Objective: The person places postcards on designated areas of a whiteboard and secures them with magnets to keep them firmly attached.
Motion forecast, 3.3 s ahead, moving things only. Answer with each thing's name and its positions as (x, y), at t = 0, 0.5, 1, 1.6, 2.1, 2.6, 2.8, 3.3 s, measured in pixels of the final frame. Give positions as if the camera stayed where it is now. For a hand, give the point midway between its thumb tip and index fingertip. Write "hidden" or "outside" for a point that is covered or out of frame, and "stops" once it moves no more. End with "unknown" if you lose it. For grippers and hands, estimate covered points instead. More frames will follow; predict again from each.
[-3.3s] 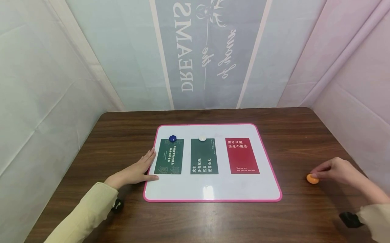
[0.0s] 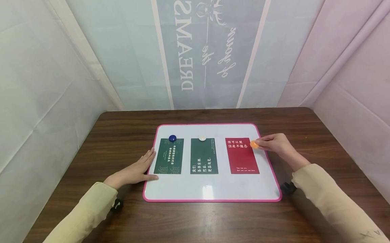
orange round magnet: (255, 144) (249, 140) (245, 136) (241, 135) (238, 136) stops
right hand: (261, 142) (256, 136) (252, 133) (248, 132) (245, 133) stops

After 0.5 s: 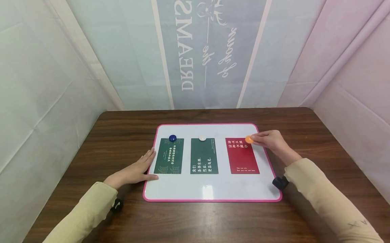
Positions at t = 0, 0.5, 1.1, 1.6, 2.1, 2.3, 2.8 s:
orange round magnet: (249, 140) (245, 136) (241, 136) (238, 136) stops
right hand: (256, 137) (252, 133) (248, 133) (246, 133) stops

